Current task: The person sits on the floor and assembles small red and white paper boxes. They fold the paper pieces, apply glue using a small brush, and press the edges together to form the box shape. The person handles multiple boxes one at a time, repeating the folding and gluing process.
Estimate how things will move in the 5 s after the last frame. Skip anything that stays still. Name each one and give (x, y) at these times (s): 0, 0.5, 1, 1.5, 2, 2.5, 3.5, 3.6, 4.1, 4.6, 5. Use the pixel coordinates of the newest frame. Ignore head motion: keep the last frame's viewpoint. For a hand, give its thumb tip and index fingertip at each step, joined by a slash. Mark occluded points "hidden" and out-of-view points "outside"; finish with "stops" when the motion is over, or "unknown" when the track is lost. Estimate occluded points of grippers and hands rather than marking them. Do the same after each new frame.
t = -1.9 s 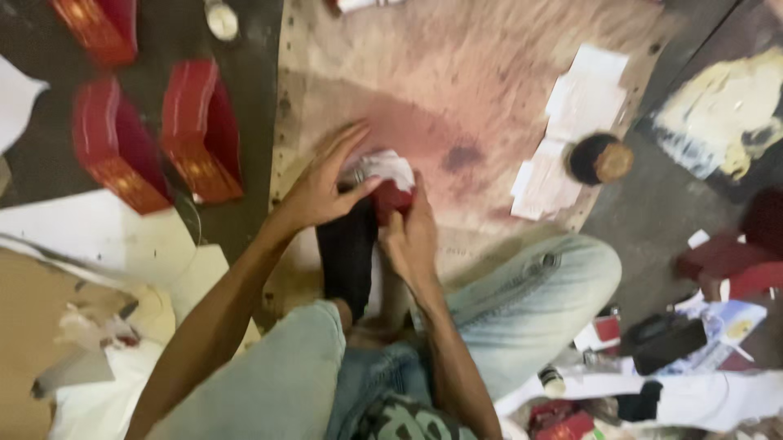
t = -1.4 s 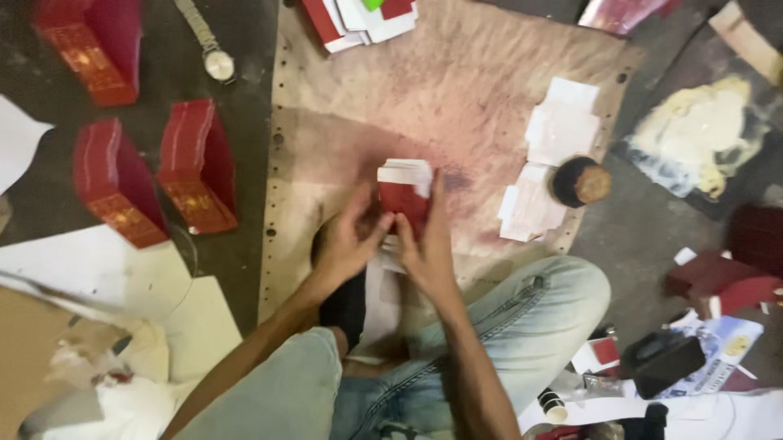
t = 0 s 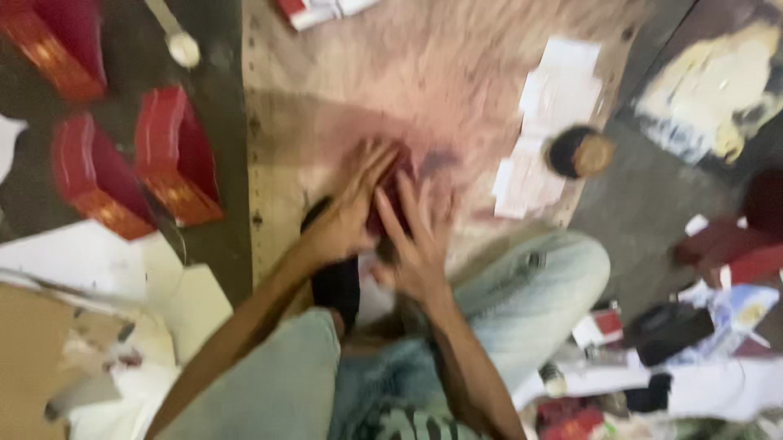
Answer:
stack of red printed box sleeves: (389, 189) (400, 202) (369, 173) (360, 179) (365, 183) (347, 197) (344, 202) (346, 201) (376, 185) (377, 183) (403, 196)
left hand: (390, 232)/(397, 155) (382, 211)/(373, 175) (375, 210)/(342, 142) (372, 212)/(339, 151) (350, 187)/(341, 153) (346, 179)/(351, 167) (349, 204)/(342, 182) (345, 207)/(343, 184) (374, 185)/(359, 171) (380, 177)/(372, 160) (389, 244)/(387, 179)
right hand: (369, 272)/(391, 195) (427, 185)/(428, 158) (443, 170)/(412, 131) (420, 211)/(432, 146) (369, 211)/(431, 154) (365, 230)/(416, 184) (360, 212)/(367, 176) (364, 209)/(367, 175) (396, 158)/(413, 112) (462, 140)/(423, 147) (421, 185)/(414, 189)

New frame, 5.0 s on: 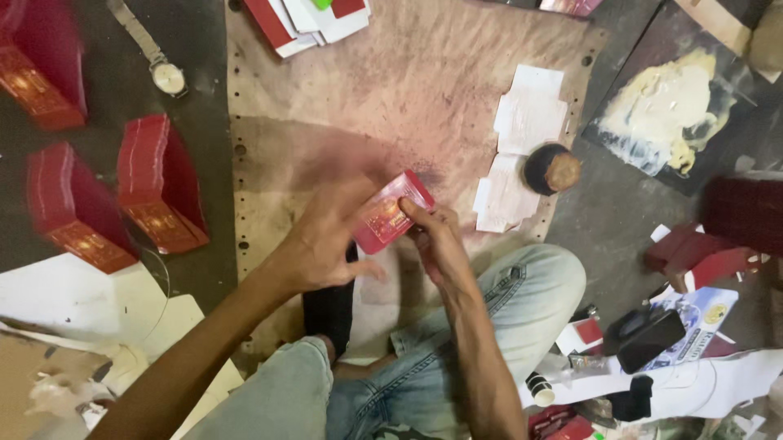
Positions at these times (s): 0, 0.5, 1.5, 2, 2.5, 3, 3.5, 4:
stack of red printed box sleeves: (391, 213) (381, 178) (474, 32) outside outside outside hidden hidden
stack of red printed box sleeves: hidden outside outside outside outside (397, 185) (372, 196) (366, 211)
left hand: (381, 258)/(377, 196) (373, 175)/(385, 162) unknown
right hand: (408, 201)/(402, 205) (406, 168)/(418, 136) (468, 122)/(512, 86) unknown

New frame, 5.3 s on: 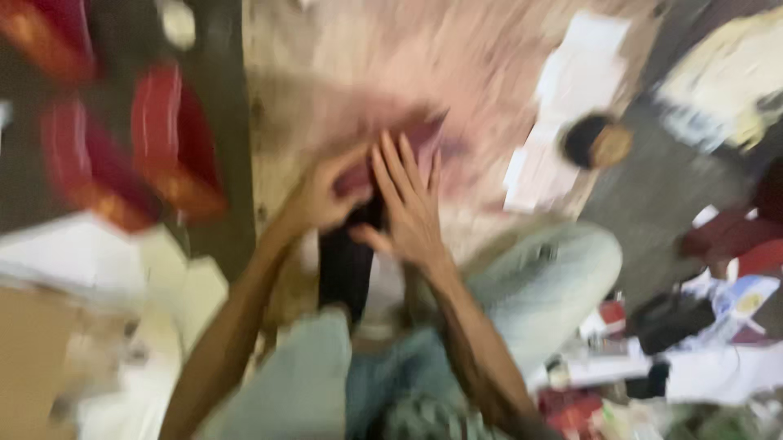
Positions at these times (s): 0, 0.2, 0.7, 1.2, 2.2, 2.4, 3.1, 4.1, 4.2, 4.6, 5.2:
stack of red printed box sleeves: (389, 159) (381, 165) (402, 177) (369, 164) (380, 173) (392, 181) (388, 186) (383, 110) (374, 107) (441, 107) (457, 88)
left hand: (383, 187)/(389, 130) (386, 188)/(367, 124) (375, 198)/(381, 167) (372, 191)/(358, 134) (373, 183)/(368, 146) (384, 184)/(384, 153) (388, 173)/(393, 152) (356, 114)/(373, 79) (374, 106)/(386, 70) (453, 99)/(458, 80) (449, 94)/(472, 61)
right hand: (354, 203)/(402, 118) (426, 146)/(436, 98) (410, 173)/(432, 126) (375, 182)/(423, 103) (386, 169)/(454, 102) (383, 166)/(404, 130) (390, 169)/(399, 128) (435, 62)/outside (465, 75)/(504, 17) (451, 108)/(521, 63) (446, 82)/(551, 22)

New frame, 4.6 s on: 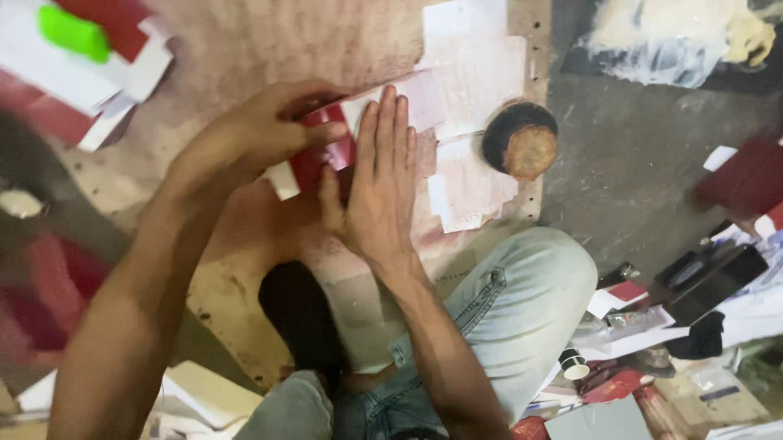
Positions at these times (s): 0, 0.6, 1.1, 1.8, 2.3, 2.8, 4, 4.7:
stack of red printed box sleeves: (349, 132) (342, 124) (358, 112) (347, 127) (341, 127) (358, 124) (324, 138) (361, 119)
round black glue brush with wooden handle: (521, 141) (521, 141) (716, 69) (526, 99) (381, 135) (480, 116) (382, 84) (685, 53)
left hand: (333, 143)/(340, 110) (324, 142)/(328, 100) (347, 158)/(345, 124) (364, 154)/(302, 69) (355, 151)/(299, 66) (365, 153)/(315, 72) (359, 149)/(309, 63) (357, 142)/(342, 121)
right hand: (324, 164)/(375, 91) (297, 147)/(372, 44) (647, 50)/(708, 16) (509, 98)/(542, 52) (365, 141)/(397, 93) (450, 129)/(467, 86) (367, 84)/(399, 37) (624, 38)/outside

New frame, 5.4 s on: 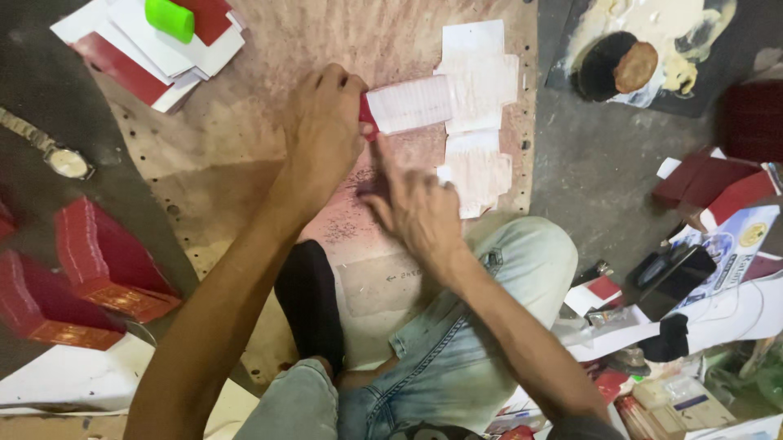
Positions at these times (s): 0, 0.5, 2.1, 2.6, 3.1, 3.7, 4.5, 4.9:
stack of red printed box sleeves: (389, 108) (371, 136) outside outside outside hidden hidden hidden
stack of white and red flat box blanks: (190, 31) (190, 31) (190, 31) (181, 10) (271, 109) (349, 195) (340, 211) (338, 206)
small bright green plastic piece: (169, 17) (169, 17) (169, 17) (169, 17) (224, 42) (282, 68) stops
left hand: (369, 124)/(367, 84) (388, 150)/(367, 117) unknown
right hand: (368, 187)/(392, 116) (391, 152)/(470, 64) unknown

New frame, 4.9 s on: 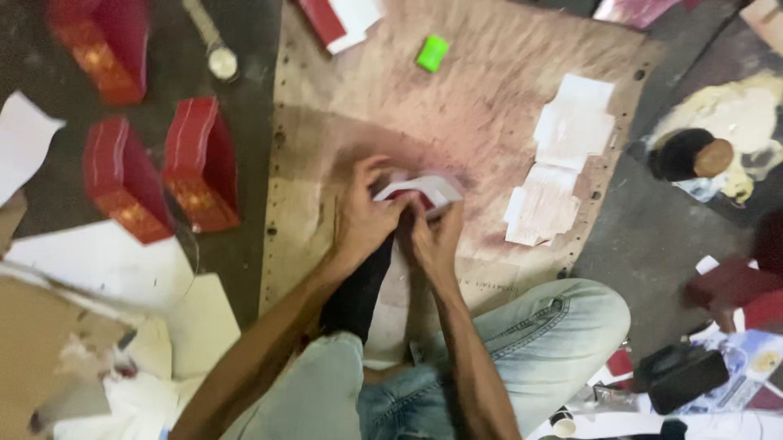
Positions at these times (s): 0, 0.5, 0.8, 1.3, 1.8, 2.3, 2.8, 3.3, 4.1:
round black glue brush with wooden handle: (691, 155) (691, 155) (691, 155) (691, 155) (691, 155) (691, 155) (691, 155) (691, 155) (724, 189)
stack of white and red flat box blanks: (418, 192) (409, 219) (400, 219) (400, 220) (406, 225) (412, 231) (436, 206) (442, 198) (422, 209)
left hand: (413, 182)/(398, 150) (429, 225)/(426, 214) (423, 216)/(416, 195) (415, 219)/(398, 198) (430, 222)/(414, 199) (447, 225)/(448, 206) (425, 232)/(442, 210) (422, 235)/(459, 220) (451, 232)/(452, 220)
right hand: (409, 191)/(430, 169) (443, 224)/(439, 217) (439, 223)/(442, 220) (434, 219)/(440, 217) (454, 226)/(476, 224) (460, 226)/(495, 222) (468, 209)/(518, 200) (480, 202)/(539, 174) (687, 161)/(723, 148)

